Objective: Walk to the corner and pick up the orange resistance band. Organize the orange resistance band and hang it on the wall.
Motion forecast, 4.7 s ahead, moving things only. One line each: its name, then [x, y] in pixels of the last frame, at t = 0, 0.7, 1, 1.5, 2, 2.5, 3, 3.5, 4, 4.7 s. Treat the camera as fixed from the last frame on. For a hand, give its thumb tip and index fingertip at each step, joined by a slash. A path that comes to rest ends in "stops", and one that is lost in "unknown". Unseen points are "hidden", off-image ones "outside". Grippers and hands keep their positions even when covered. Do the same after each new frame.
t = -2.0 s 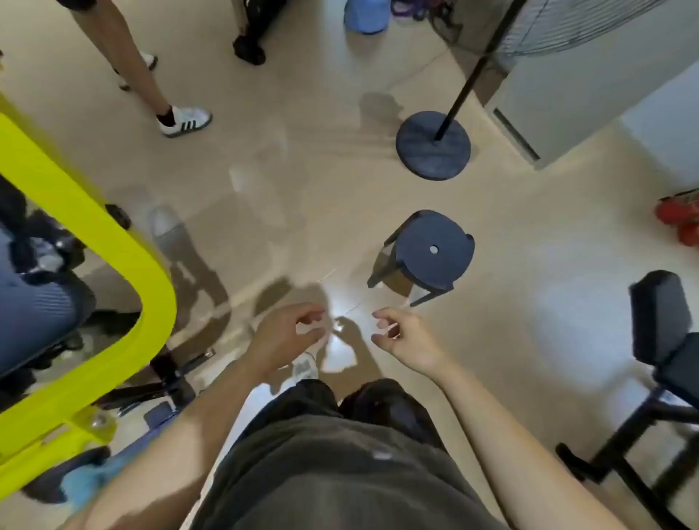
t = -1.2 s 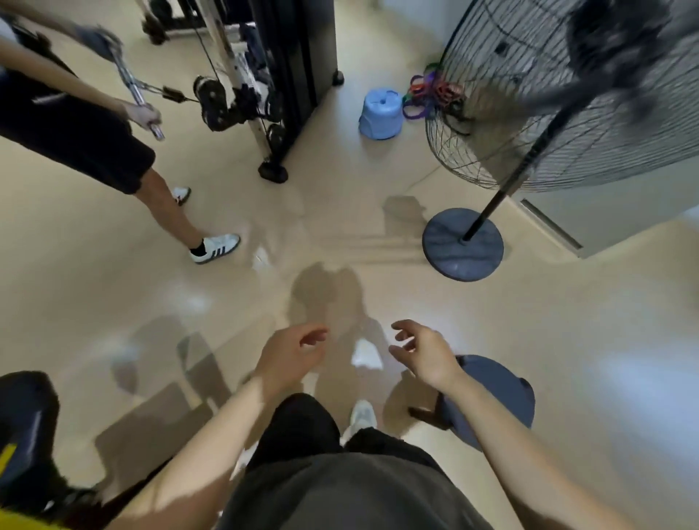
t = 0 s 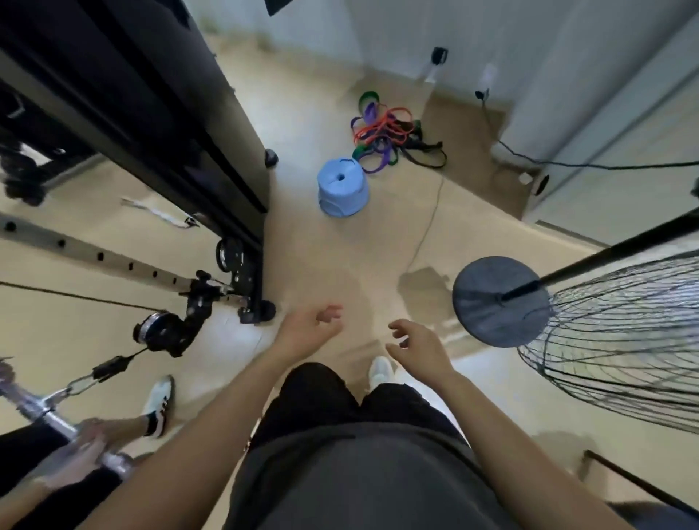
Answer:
orange resistance band: [382, 127] [382, 127] [382, 127] [382, 127] [382, 127] [388, 127] [386, 141] [383, 111] [393, 78] [403, 36]
left hand: [342, 324]/[343, 309] [296, 135]/[302, 131] [312, 79]/[317, 76] [327, 18]/[332, 20] [348, 17]/[353, 20] [385, 104]/[386, 106] [385, 119]/[387, 119] [390, 72]/[391, 73] [390, 16]/[392, 21] outside
right hand: [388, 347]/[388, 328] [339, 152]/[345, 147] [350, 94]/[353, 92] [361, 44]/[368, 48] [377, 36]/[385, 40] [398, 121]/[404, 120] [405, 123]/[405, 123] [408, 103]/[411, 101] [395, 43]/[396, 45] [400, 75]/[402, 75]

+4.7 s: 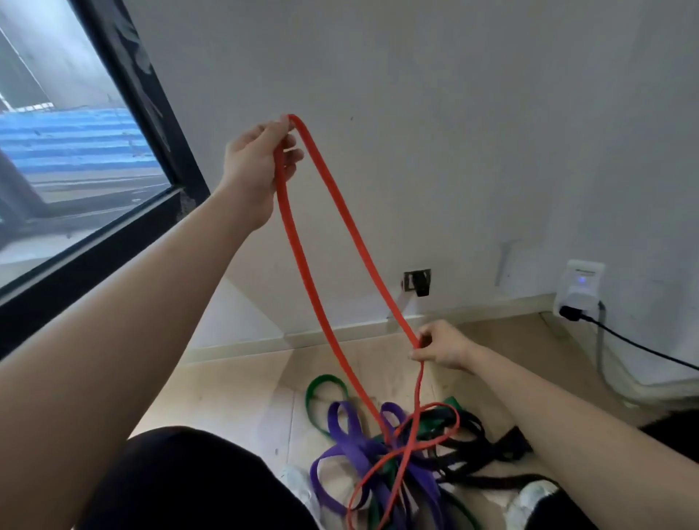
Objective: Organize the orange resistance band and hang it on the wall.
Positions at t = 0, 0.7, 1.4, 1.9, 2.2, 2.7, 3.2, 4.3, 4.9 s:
orange resistance band: [377, 284] [389, 333] [399, 247] [417, 305] [409, 305] [366, 270] [357, 293] [362, 251] [358, 266]
left hand: [289, 122]/[294, 131] [334, 303]/[334, 302] [380, 262]/[384, 260] [399, 257]/[412, 253] [418, 265]/[425, 270] [379, 257]/[379, 251] [375, 249]/[381, 245] [370, 251]/[371, 252] [373, 223]/[380, 221]
right hand: [411, 360]/[417, 359] [413, 240]/[416, 241] [417, 236]/[415, 248] [400, 229]/[397, 223] [416, 206]/[411, 203] [450, 204]/[445, 201] [422, 254]/[407, 236] [434, 192]/[433, 200] [417, 279]/[416, 274]

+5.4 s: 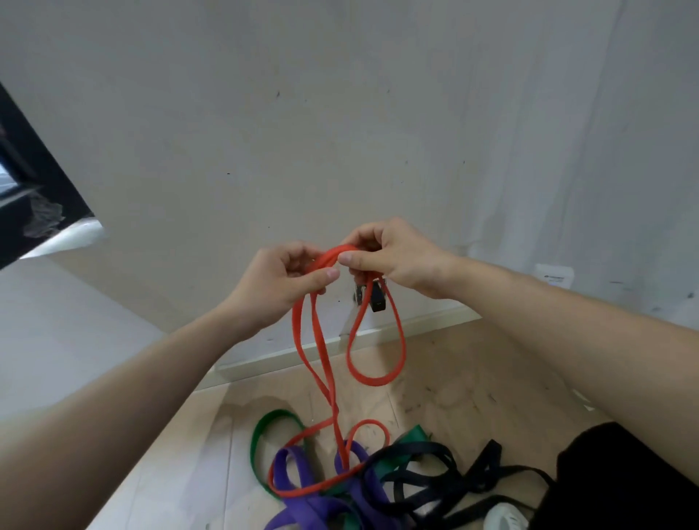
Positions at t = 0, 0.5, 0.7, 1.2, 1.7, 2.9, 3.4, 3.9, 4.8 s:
orange resistance band: [322, 273] [325, 254] [313, 247] [322, 248] [344, 252] [350, 240] [339, 243] [339, 264] [357, 217]
left hand: [335, 272]/[332, 265] [329, 270]/[328, 268] [323, 257]/[320, 253] [334, 258]/[332, 249] [339, 274]/[337, 256] [313, 273]/[319, 261] [320, 255]/[325, 241] [338, 280]/[330, 272] [338, 259]/[342, 242]
right hand: [341, 256]/[339, 259] [365, 217]/[361, 218] [372, 214]/[368, 215] [341, 257]/[336, 242] [358, 236]/[351, 232] [423, 211]/[415, 212] [400, 307]/[388, 300] [342, 264]/[341, 265] [395, 191]/[389, 196]

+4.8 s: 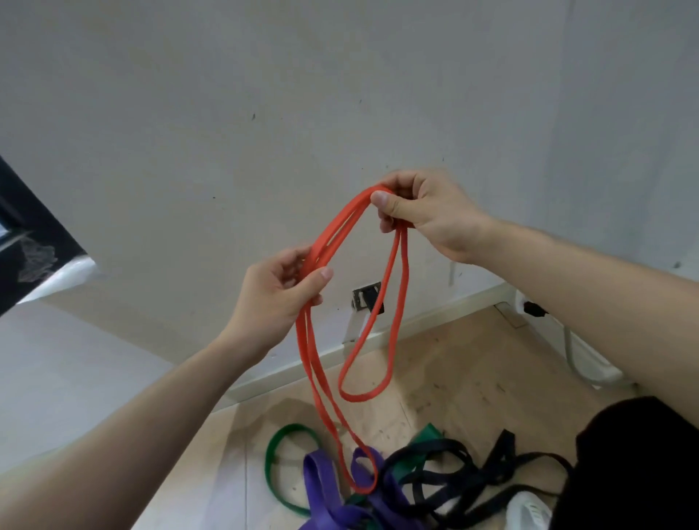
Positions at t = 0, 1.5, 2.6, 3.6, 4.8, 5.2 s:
orange resistance band: [341, 227] [336, 224] [332, 260] [325, 267] [341, 260] [336, 269]
left hand: [327, 270]/[329, 253] [327, 284]/[332, 282] [315, 273]/[325, 279] [336, 301]/[321, 287] [341, 306]/[332, 297] [344, 294]/[343, 289]
right hand: [375, 198]/[371, 203] [377, 198]/[372, 197] [337, 266]/[331, 258] [340, 258]/[332, 255] [358, 245]/[352, 249] [350, 258]/[338, 259]

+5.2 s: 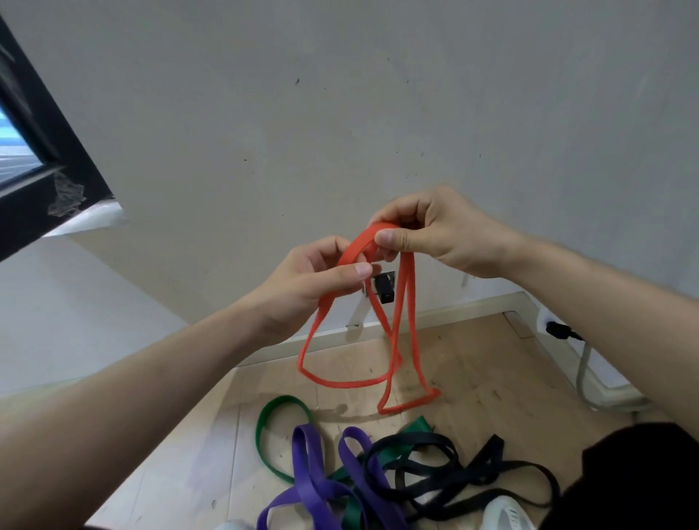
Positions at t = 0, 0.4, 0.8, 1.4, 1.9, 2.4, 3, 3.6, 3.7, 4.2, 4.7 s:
orange resistance band: [364, 246] [372, 241] [386, 238] [364, 260] [405, 220] [408, 236] [399, 258] [379, 304] [379, 318] [415, 270] [423, 282]
left hand: [368, 272]/[366, 268] [350, 273]/[364, 286] [341, 267]/[361, 281] [348, 275]/[364, 289] [342, 295]/[358, 296] [342, 273]/[357, 279] [349, 290]/[357, 300] [347, 284]/[369, 300] [343, 278]/[366, 293] [341, 278]/[354, 300] [338, 277]/[354, 299]
right hand: [379, 237]/[366, 236] [402, 220]/[394, 216] [434, 225]/[428, 227] [369, 263]/[360, 261] [421, 213]/[413, 213] [407, 245]/[398, 244] [409, 252]/[400, 252] [375, 318]/[358, 291] [367, 312]/[356, 287] [391, 249]/[383, 250] [408, 244]/[399, 252]

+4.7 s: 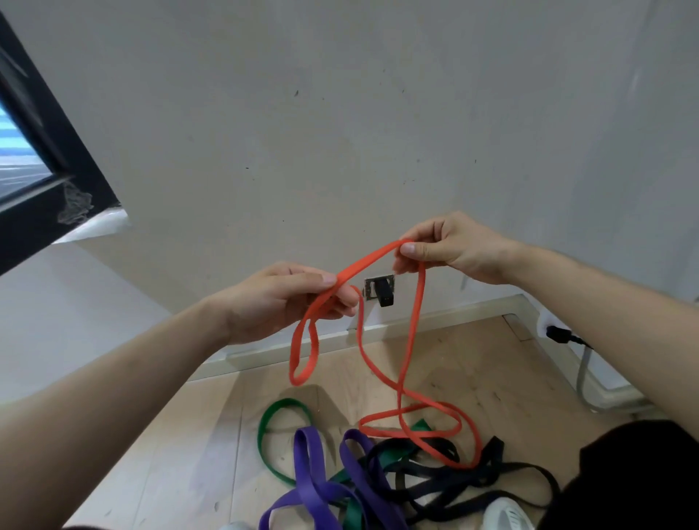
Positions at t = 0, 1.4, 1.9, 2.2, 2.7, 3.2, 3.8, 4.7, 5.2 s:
orange resistance band: [418, 284] [404, 306] [420, 304] [427, 312] [403, 333] [389, 337] [412, 317] [385, 291] [374, 266]
left hand: [336, 279]/[352, 301] [335, 309]/[346, 311] [310, 271]/[316, 263] [294, 248]/[309, 239] [366, 297]/[370, 271] [327, 246]/[332, 239] [296, 269]/[298, 259] [267, 212]/[269, 204] [274, 285]/[270, 281]
right hand: [404, 248]/[395, 255] [375, 254]/[364, 256] [397, 243]/[390, 241] [405, 246]/[396, 245] [367, 273]/[361, 273] [369, 305]/[367, 300] [387, 283]/[383, 282] [393, 312]/[394, 311] [390, 283]/[387, 285]

